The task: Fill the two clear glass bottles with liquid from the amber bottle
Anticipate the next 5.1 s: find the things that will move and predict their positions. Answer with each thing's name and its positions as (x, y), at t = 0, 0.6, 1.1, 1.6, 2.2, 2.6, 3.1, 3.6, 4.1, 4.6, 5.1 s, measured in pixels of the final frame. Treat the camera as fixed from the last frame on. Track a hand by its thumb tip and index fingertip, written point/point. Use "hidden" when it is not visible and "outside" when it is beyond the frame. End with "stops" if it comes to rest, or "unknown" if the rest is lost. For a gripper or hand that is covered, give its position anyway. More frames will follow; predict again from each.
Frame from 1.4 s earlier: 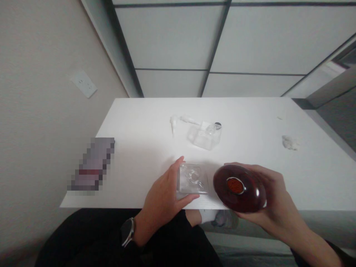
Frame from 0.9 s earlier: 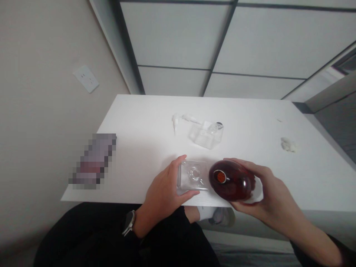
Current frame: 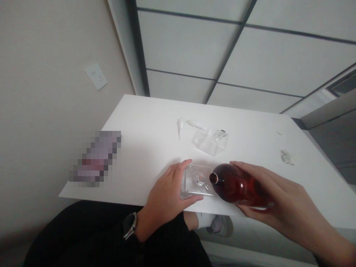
right hand: (239, 193)/(233, 166) (242, 193)/(233, 164) (243, 194)/(231, 162) (242, 193)/(232, 161) (244, 194)/(233, 161) (245, 195)/(233, 164) (247, 191)/(236, 163) (247, 189)/(236, 162) (246, 190)/(235, 161) (249, 190)/(235, 162) (251, 188)/(235, 160)

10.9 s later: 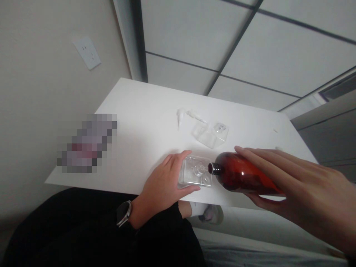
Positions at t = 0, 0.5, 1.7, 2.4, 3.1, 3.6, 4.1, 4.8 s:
amber bottle: (246, 174) (247, 174) (284, 170) (302, 177) (266, 187) (258, 186) (263, 186) (261, 182)
clear square glass bottle: (196, 171) (197, 172) (175, 146) (176, 142) stops
clear square glass bottle: (210, 133) (210, 133) (210, 133) (217, 135) (208, 177) stops
left hand: (196, 187)/(190, 153) (196, 187)/(191, 153) (173, 154)/(170, 129) (216, 142)/(225, 115) (209, 191)/(204, 160) stops
right hand: (252, 186)/(236, 146) (251, 189)/(238, 146) (272, 175)/(285, 153) (293, 181)/(300, 171) (252, 194)/(273, 166) (251, 193)/(268, 169) (259, 188)/(275, 168) (259, 184)/(274, 169)

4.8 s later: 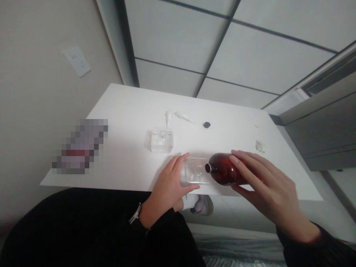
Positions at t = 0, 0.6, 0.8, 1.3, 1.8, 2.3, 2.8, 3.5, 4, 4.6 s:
amber bottle: (231, 170) (232, 168) (233, 168) (234, 168) (235, 167) (237, 167) (238, 167) (239, 166) (239, 166) (241, 165)
right hand: (234, 173)/(234, 156) (235, 172)/(231, 155) (236, 172)/(231, 156) (234, 172)/(229, 157) (237, 171)/(230, 156) (236, 171)/(230, 156) (235, 171)/(231, 159) (234, 170)/(235, 167) (233, 172)/(231, 164) (237, 171)/(230, 158)

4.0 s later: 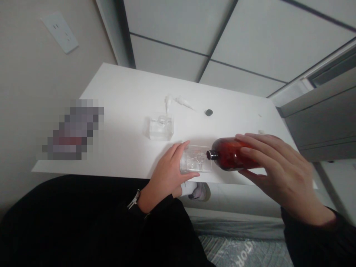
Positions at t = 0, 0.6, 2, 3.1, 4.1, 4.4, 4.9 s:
amber bottle: (242, 154) (245, 152) (248, 151) (249, 151) (253, 151) stops
right hand: (235, 160)/(234, 151) (239, 159)/(234, 145) (241, 159)/(236, 150) (245, 156)/(236, 151) (239, 158)/(240, 149) (242, 157)/(237, 150) (243, 157)/(236, 150)

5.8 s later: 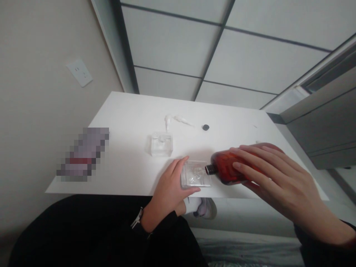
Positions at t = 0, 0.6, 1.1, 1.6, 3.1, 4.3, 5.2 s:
amber bottle: (246, 165) (247, 163) (247, 163) (247, 161) (246, 160) (235, 161) (226, 164)
right hand: (245, 169)/(231, 165) (248, 167)/(233, 163) (250, 169)/(230, 160) (253, 168)/(229, 160) (248, 165)/(225, 161) (246, 168)/(214, 162) (236, 177)/(200, 176)

